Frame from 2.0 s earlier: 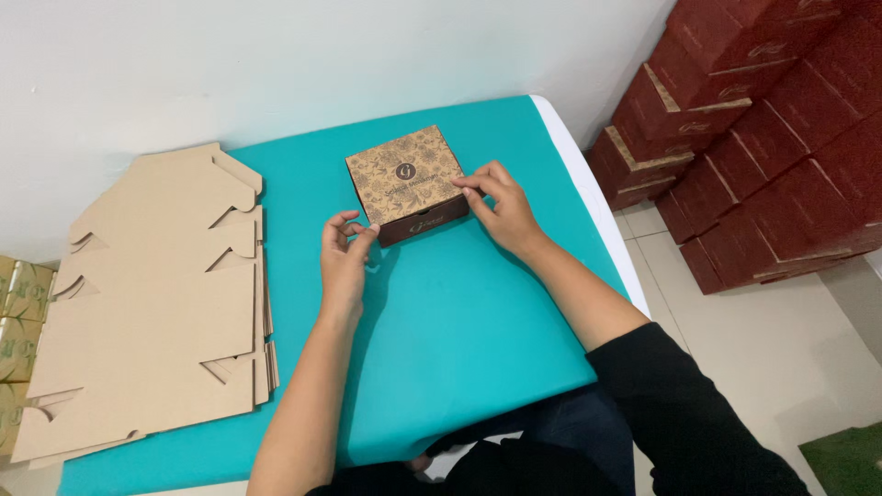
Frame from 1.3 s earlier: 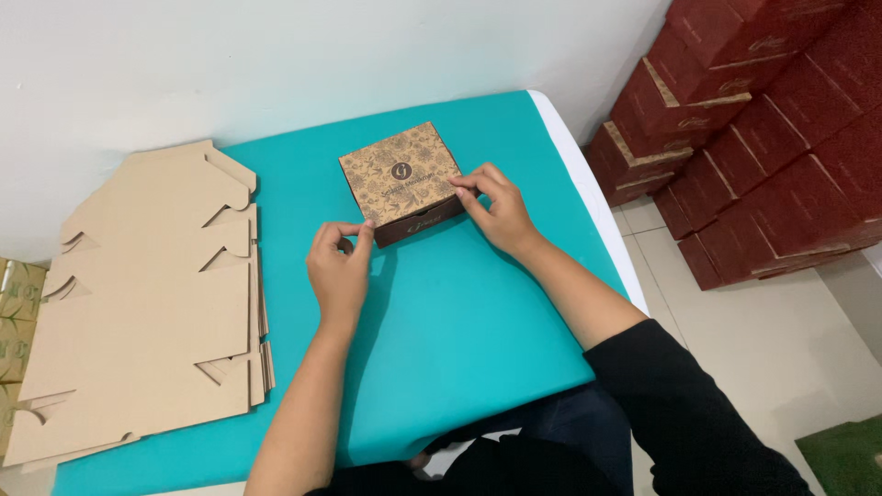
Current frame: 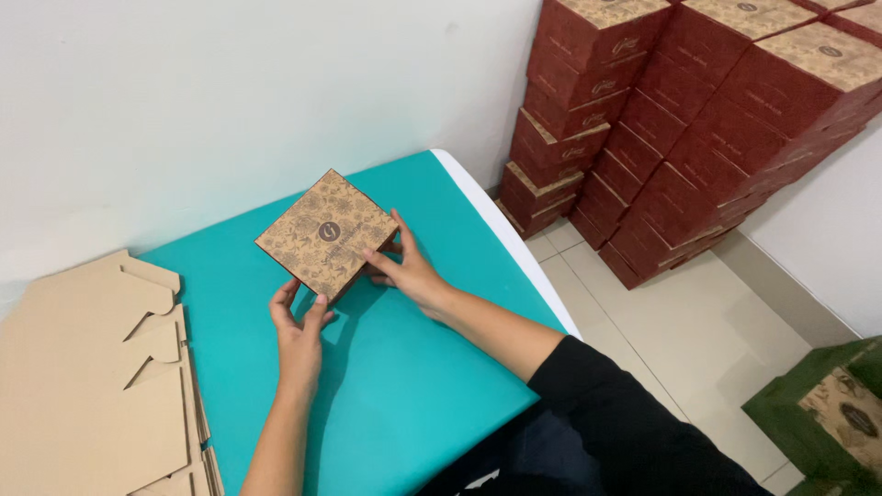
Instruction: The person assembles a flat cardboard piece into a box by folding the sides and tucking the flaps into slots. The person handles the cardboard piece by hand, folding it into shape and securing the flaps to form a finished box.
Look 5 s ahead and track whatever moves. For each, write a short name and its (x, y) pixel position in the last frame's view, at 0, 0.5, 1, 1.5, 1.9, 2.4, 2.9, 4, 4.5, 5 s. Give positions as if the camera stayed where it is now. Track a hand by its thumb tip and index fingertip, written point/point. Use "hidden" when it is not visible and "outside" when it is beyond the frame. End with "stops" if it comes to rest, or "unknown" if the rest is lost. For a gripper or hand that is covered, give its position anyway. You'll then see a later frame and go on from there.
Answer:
assembled red box with patterned tan lid: (329, 236) (489, 182) (579, 243) (570, 223) (562, 244) stops
die-cut cardboard box blank, tan and red: (76, 386) (76, 386) (76, 386) (76, 386) (76, 386) (76, 386) (76, 386) outside (167, 406) (302, 323)
left hand: (321, 295)/(293, 282) (358, 310)/(351, 285) (359, 310)/(357, 290) (361, 313)/(357, 290) (365, 303)/(363, 284) (293, 339)/(238, 304) outside/(168, 462) outside (323, 413)/(326, 408) (398, 389)/(406, 373)
right hand: (362, 252)/(394, 213) (501, 209)/(495, 195) (582, 258)/(591, 273) (574, 238)/(570, 239) (580, 229)/(580, 219) (427, 238)/(420, 222) (406, 249)/(400, 227) (388, 255)/(381, 235) (374, 285)/(361, 273) (405, 342)/(390, 301)

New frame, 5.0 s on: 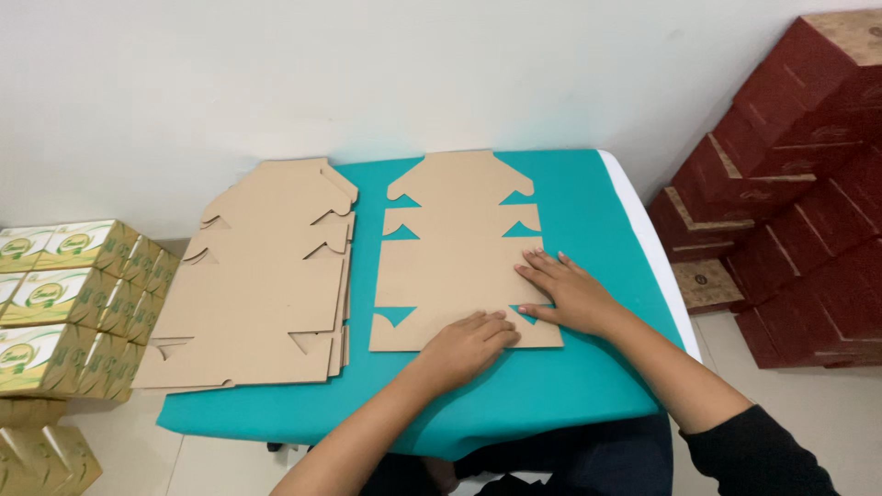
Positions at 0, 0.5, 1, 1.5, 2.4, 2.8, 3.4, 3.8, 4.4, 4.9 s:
die-cut cardboard box blank, tan and red: (460, 252) (475, 248) (476, 242) (476, 235) stops
left hand: (503, 347)/(515, 337) (424, 338)/(447, 315) (426, 329)/(440, 313) (431, 275)/(412, 262) (454, 312)/(465, 305) (459, 313)/(464, 307) (463, 314)/(464, 309) (459, 321)/(458, 308) (441, 313)/(431, 274) (437, 314)/(405, 284)
right hand: (521, 311)/(518, 271) (532, 352)/(522, 302) (541, 316)/(531, 312) (546, 266)/(549, 253) (540, 272)/(534, 256) (489, 314)/(482, 301) (527, 308)/(521, 299) (536, 308)/(528, 300) (541, 306)/(533, 271) (563, 286)/(560, 277)

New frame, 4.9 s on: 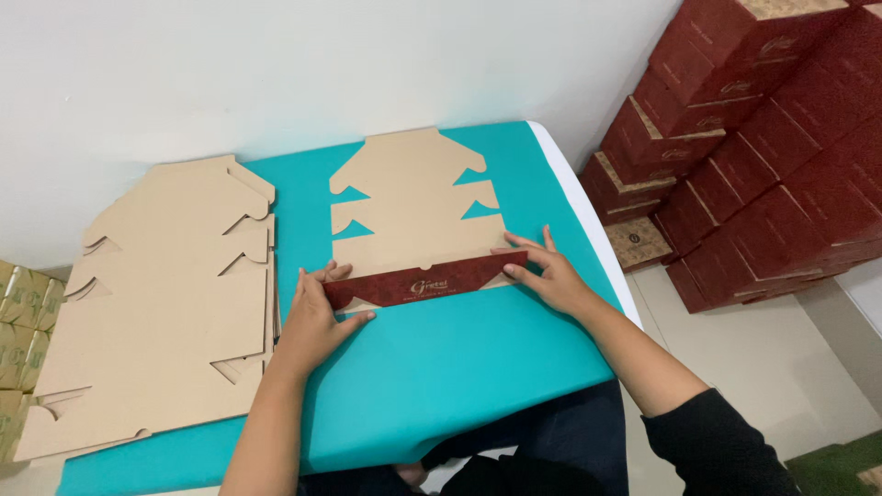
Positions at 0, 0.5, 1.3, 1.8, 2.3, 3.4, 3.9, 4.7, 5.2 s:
left hand: (376, 317)/(335, 290) (357, 281)/(334, 270) (360, 239)/(323, 198) (355, 247)/(321, 213) (383, 272)/(391, 254) (420, 297)/(400, 265) (409, 293)/(382, 275) (368, 254)/(332, 226) (355, 250)/(332, 233)
right hand: (503, 269)/(500, 260) (512, 214)/(503, 209) (473, 185)/(491, 160) (465, 207)/(497, 167) (464, 211)/(482, 171) (476, 264)/(468, 256) (480, 261)/(470, 255) (490, 240)/(516, 200) (503, 219)/(507, 197)

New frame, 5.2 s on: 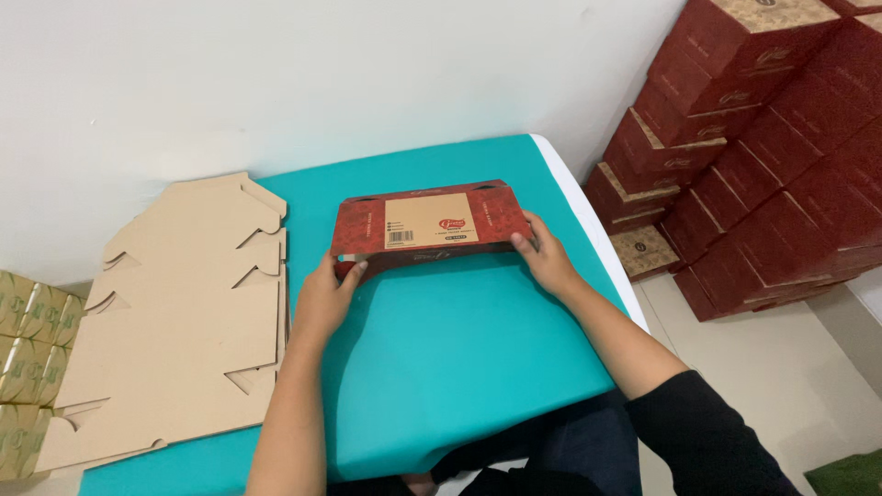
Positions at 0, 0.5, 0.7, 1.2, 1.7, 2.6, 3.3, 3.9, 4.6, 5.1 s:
die-cut cardboard box blank, tan and red: (429, 225) (422, 215) (424, 213) (422, 217) (421, 217) (423, 216) (409, 220) (405, 274) (412, 268) (419, 264)
left hand: (366, 263)/(344, 247) (370, 268)/(350, 220) (404, 281)/(414, 269) (443, 317)/(424, 278) (421, 305)/(408, 284) (368, 263)/(352, 243) (330, 236)/(326, 227) (333, 221)/(331, 215) (307, 286)/(294, 251) (306, 350)/(326, 308)
right hand: (509, 231)/(513, 210) (491, 210)/(499, 208) (493, 214)/(510, 197) (438, 284)/(428, 274) (458, 281)/(456, 274) (512, 242)/(516, 230) (527, 244)/(515, 233) (482, 261)/(469, 249) (511, 263)/(510, 240) (500, 260)/(494, 243)

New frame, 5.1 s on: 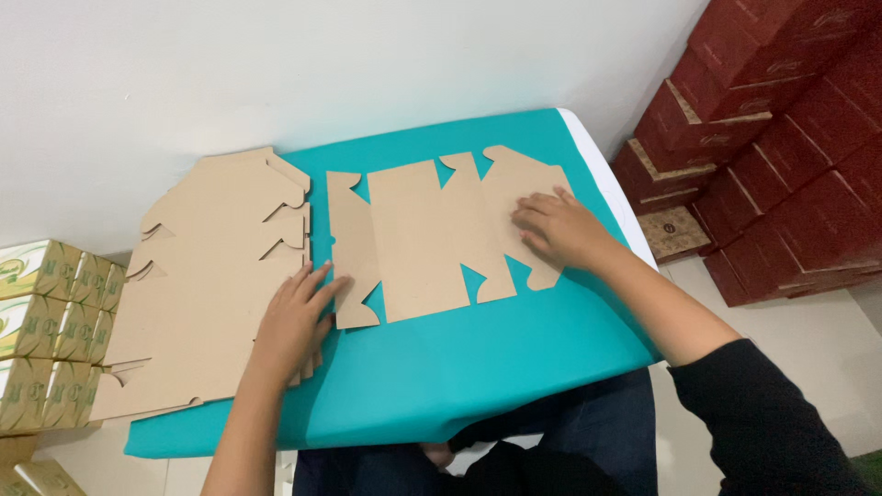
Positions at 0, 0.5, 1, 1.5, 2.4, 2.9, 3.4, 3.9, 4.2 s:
die-cut cardboard box blank, tan and red: (438, 237) (446, 234) (441, 231) (442, 233) (441, 232) (445, 233) (442, 232) (445, 219) (441, 220)
left hand: (328, 318)/(347, 278) (339, 285)/(331, 288) (341, 277)/(323, 283) (337, 282)/(327, 278) (336, 285)/(325, 279) (354, 298)/(369, 285) (357, 297)/(367, 289) (364, 297)/(369, 282) (372, 295)/(385, 276)
right hand: (520, 235)/(514, 218) (462, 243)/(454, 239) (418, 264)/(404, 257) (378, 287)/(368, 280) (435, 291)/(424, 272) (463, 312)/(458, 278) (458, 303)/(460, 292) (443, 225)/(447, 225) (443, 229)/(453, 229)

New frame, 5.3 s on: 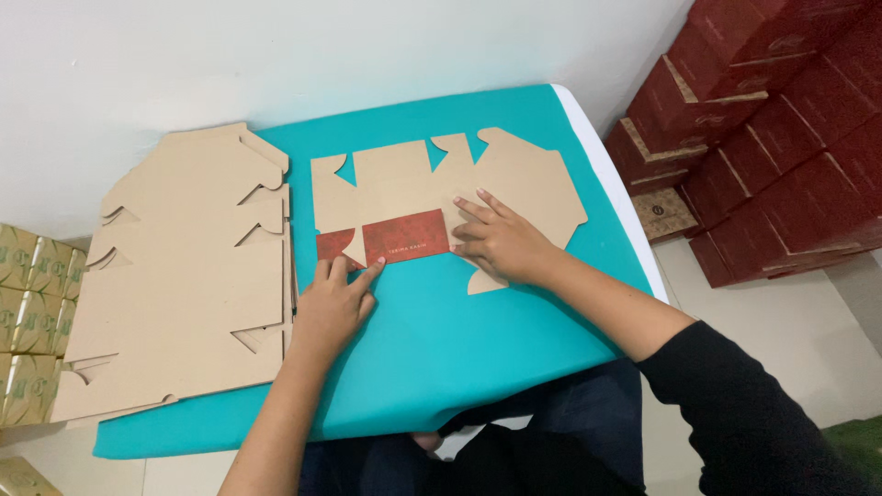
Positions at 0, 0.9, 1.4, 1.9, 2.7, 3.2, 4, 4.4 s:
left hand: (365, 289)/(378, 267) (459, 279)/(447, 237) (475, 299)/(446, 238) (467, 283)/(441, 235) (468, 290)/(461, 242) (464, 294)/(460, 244) (467, 282)/(464, 231) (481, 261)/(488, 232)
right hand: (464, 255)/(457, 252) (516, 292)/(500, 254) (504, 276)/(501, 255) (496, 249)/(498, 245) (483, 219)/(493, 217) (499, 247)/(487, 239) (550, 278)/(544, 223) (540, 274)/(536, 224)

